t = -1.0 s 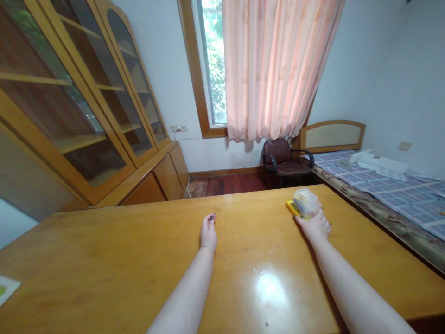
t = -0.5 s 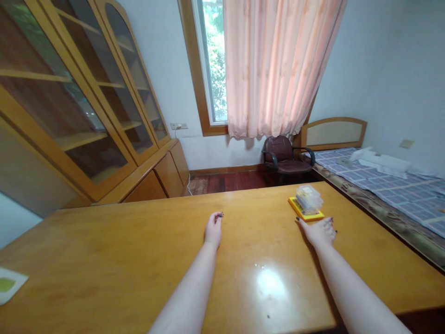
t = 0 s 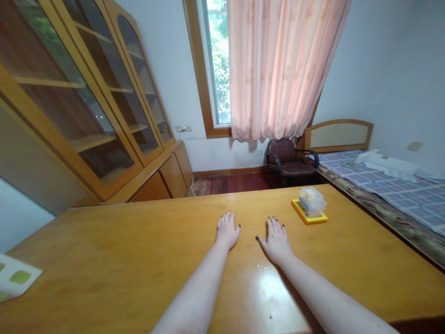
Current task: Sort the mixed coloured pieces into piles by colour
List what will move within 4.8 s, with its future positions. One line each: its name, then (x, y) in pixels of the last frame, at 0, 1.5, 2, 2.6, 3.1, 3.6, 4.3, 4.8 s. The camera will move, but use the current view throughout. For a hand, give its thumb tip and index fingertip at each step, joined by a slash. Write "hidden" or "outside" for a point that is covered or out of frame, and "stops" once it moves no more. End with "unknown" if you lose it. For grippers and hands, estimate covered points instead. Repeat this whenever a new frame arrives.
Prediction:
flat yellow toy box: (309, 214) (309, 214) (309, 214) (309, 214) (303, 211) (265, 216) (240, 218) (239, 213)
small clear plastic case: (312, 195) (312, 195) (312, 195) (312, 195) (309, 193) (269, 198) (237, 201) (236, 198)
clear case for cream pieces: (313, 199) (313, 199) (313, 199) (313, 199) (309, 198) (268, 203) (238, 205) (237, 200)
clear case for blue pieces: (311, 204) (311, 204) (311, 204) (311, 204) (308, 202) (267, 208) (238, 209) (238, 206)
clear case for dark pieces: (311, 210) (311, 210) (311, 210) (311, 210) (306, 207) (266, 213) (238, 214) (238, 210)
right hand: (259, 235)/(269, 219) (243, 220)/(252, 208) (248, 222)/(251, 211) (311, 218)/(343, 217) (300, 218)/(327, 210) (274, 225)/(282, 203) (250, 209)/(255, 190) (239, 204)/(236, 194)

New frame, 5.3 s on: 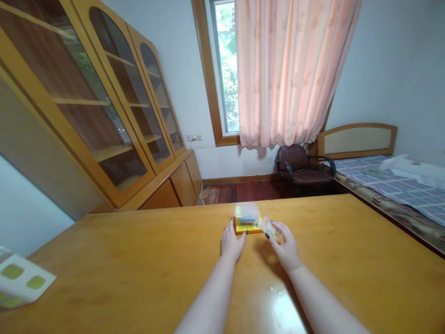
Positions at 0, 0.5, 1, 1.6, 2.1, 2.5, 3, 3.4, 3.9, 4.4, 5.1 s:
small clear plastic case: (269, 229) (256, 243) (253, 235) (255, 235) (254, 243) (252, 234) (253, 236) (216, 231) stops
left hand: (244, 232)/(232, 219) (256, 251)/(257, 238) (255, 252)/(254, 231) (254, 243)/(260, 233) (248, 236)/(253, 230) (242, 236)/(242, 222) (245, 238)/(251, 232) (206, 226)/(208, 219) (222, 232)/(220, 222) (239, 230)/(231, 213) (236, 227)/(234, 215)
right hand: (269, 235)/(270, 225) (259, 243)/(256, 242) (257, 241)/(253, 233) (257, 236)/(260, 244) (257, 235)/(256, 239) (259, 239)/(255, 226) (263, 239)/(256, 229) (263, 233)/(262, 225) (264, 231)/(263, 225) (255, 237)/(261, 216) (250, 241)/(256, 217)

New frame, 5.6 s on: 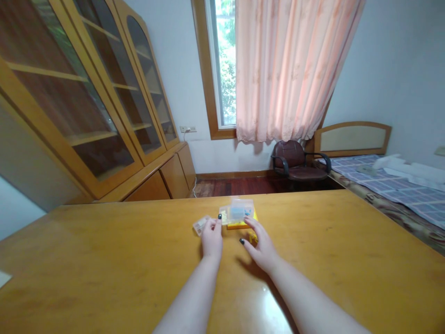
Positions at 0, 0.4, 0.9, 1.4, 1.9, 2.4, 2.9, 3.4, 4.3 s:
clear case for cream pieces: (234, 213) (241, 223) (247, 228) (254, 222) (251, 227) (251, 229) (250, 234) (250, 232) (248, 226)
left hand: (219, 219)/(219, 228) (228, 224)/(222, 233) (222, 223)/(223, 228) (219, 232)/(208, 218) (248, 241)/(247, 220) (247, 237)/(251, 223) (245, 236)/(250, 225) (239, 232)/(243, 221) (240, 236)/(244, 218)
right hand: (244, 241)/(245, 221) (242, 240)/(251, 216) (247, 235)/(257, 214) (255, 227)/(265, 213) (250, 231)/(253, 216) (248, 231)/(252, 221) (248, 231)/(252, 222) (249, 231)/(252, 217) (248, 237)/(252, 212)

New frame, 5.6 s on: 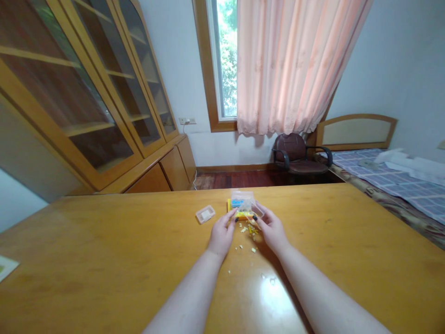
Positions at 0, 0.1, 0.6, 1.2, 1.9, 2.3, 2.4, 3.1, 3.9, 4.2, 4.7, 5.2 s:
clear case for cream pieces: (250, 212) (250, 214) (257, 212) (285, 207) (286, 211) stops
clear case for blue pieces: (243, 200) (243, 200) (243, 200) (243, 200) (243, 200) (243, 200) (245, 200) (242, 199) (259, 211) (256, 217) (258, 219) (257, 222)
left hand: (235, 220)/(237, 209) (236, 221)/(239, 210) (245, 233)/(241, 210) (250, 241)/(236, 221) (250, 239)/(248, 220) (240, 226)/(236, 205) (239, 226)/(237, 207) (233, 270)/(225, 238) (228, 209)/(227, 199) (256, 226)/(256, 208) (256, 221)/(261, 212) (252, 220)/(257, 214)
right hand: (255, 217)/(255, 204) (254, 218)/(255, 204) (265, 210)/(263, 206) (286, 206)/(288, 204) (280, 206)/(291, 197) (251, 223)/(254, 203) (251, 222)/(252, 204) (251, 207)/(258, 191) (260, 214)/(268, 201) (258, 217)/(262, 203) (260, 214)/(259, 206) (258, 213)/(257, 206)

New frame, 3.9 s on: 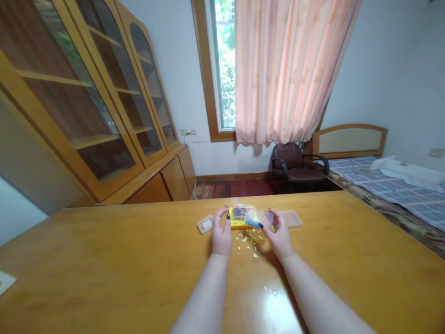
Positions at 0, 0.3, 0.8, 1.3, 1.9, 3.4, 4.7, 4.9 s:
clear case for blue pieces: (259, 220) (257, 227) (259, 228) (258, 231) (258, 233) (254, 224) (249, 223) (251, 221)
left hand: (230, 219)/(228, 208) (257, 235)/(257, 217) (257, 230)/(261, 220) (253, 229)/(258, 222) (250, 227)/(255, 222) (243, 226)/(248, 215) (242, 230)/(243, 215) (244, 234)/(246, 214)
right hand: (261, 223)/(268, 210) (259, 226)/(262, 211) (260, 223)/(260, 215) stops

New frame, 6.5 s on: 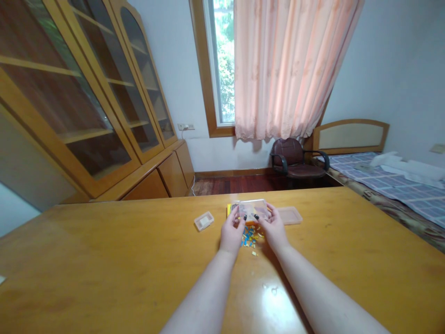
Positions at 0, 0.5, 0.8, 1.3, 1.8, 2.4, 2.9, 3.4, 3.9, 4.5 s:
clear case for blue pieces: (252, 211) (270, 202) (293, 204) (290, 209) stops
clear case for dark pieces: (240, 209) (240, 209) (241, 209) (243, 213) (248, 215) (257, 215) (256, 219) (259, 218) (259, 221) (256, 225)
left hand: (244, 217)/(238, 206) (245, 222)/(240, 207) (245, 226)/(243, 212) (242, 225)/(237, 212) (242, 223)/(238, 210) (254, 225)/(254, 212) (251, 226)/(254, 212) (254, 227)/(257, 212) (257, 227)/(260, 214) (251, 227)/(253, 215)
right hand: (258, 215)/(264, 204) (276, 207)/(282, 201) (299, 203)/(303, 200) (300, 207)/(305, 203) (261, 219)/(257, 212) (257, 220)/(254, 209) (256, 223)/(253, 211) (257, 224)/(254, 217) (257, 220)/(259, 224) (255, 219)/(260, 227)

